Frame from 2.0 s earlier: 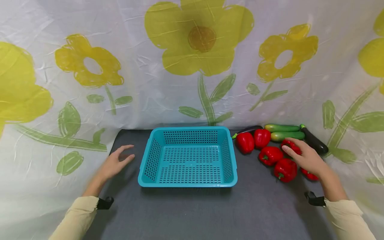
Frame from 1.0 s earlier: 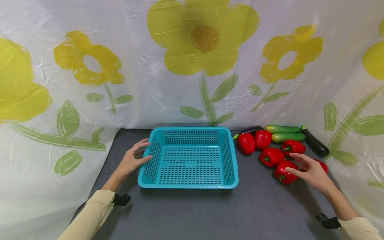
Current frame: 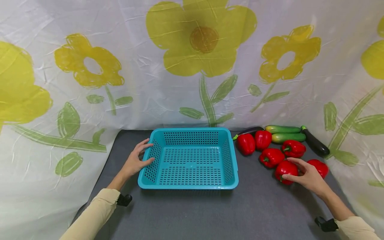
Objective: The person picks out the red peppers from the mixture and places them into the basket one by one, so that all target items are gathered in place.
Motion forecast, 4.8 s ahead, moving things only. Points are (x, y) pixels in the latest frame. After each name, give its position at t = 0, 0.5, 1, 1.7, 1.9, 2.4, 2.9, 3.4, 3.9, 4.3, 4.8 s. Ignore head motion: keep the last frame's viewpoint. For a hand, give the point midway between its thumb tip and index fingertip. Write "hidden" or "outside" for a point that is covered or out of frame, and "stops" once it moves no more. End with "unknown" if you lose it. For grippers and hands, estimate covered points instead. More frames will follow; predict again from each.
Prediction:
red bell pepper: (287, 173) (289, 171) (292, 168) (283, 160) (278, 159) (269, 156) (261, 154) (250, 152) (248, 152) (241, 150) (229, 147)
right hand: (276, 166) (280, 165) (284, 161) (273, 154) (269, 153) (260, 149) (250, 149) (241, 150) (239, 148) (232, 147) (221, 144)

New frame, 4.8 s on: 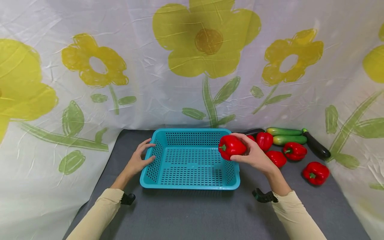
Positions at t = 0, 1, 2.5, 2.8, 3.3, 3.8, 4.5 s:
red bell pepper: (232, 147) (214, 145) (188, 143) (183, 143) (180, 148) (179, 152) (175, 151)
right hand: (223, 145) (209, 139) (184, 137) (179, 137) (176, 142) (174, 146) (174, 145)

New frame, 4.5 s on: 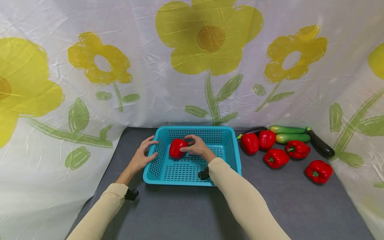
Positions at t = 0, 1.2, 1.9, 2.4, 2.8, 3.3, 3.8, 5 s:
right hand: (177, 143) (174, 142) (175, 142) (177, 139) (185, 133) (201, 132) (220, 133) (265, 143)

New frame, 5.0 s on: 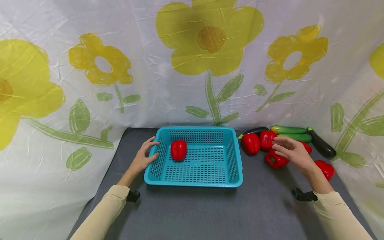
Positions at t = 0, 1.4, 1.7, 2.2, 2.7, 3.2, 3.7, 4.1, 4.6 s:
red bell pepper: (277, 159) (277, 159) (277, 158) (274, 157) (275, 150) (272, 150) (268, 149) (265, 149) (263, 149)
right hand: (266, 143) (268, 153) (267, 154) (267, 152) (270, 144) (266, 147) (261, 147) (259, 146) (257, 144)

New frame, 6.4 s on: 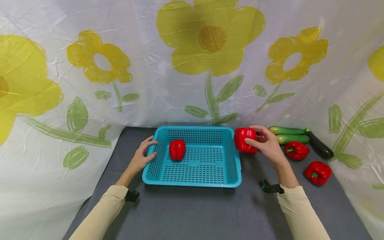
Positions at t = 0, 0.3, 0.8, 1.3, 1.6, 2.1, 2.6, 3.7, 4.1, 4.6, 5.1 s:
red bell pepper: (245, 140) (236, 134) (222, 134) (211, 135) (205, 135) (198, 138) (195, 142) (193, 148) stops
right hand: (241, 133) (233, 127) (219, 127) (208, 128) (201, 129) (194, 132) (190, 136) (188, 141) (188, 143) (190, 141) (195, 137)

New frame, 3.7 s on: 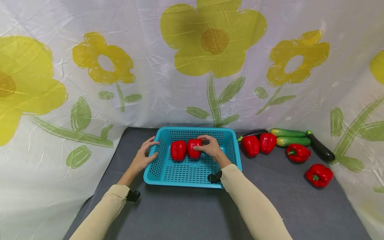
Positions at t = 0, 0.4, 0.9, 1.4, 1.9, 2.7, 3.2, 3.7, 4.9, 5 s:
right hand: (189, 142) (189, 143) (191, 142) (196, 138) (205, 137) (225, 134) (241, 134) (259, 142) (261, 138) (260, 138)

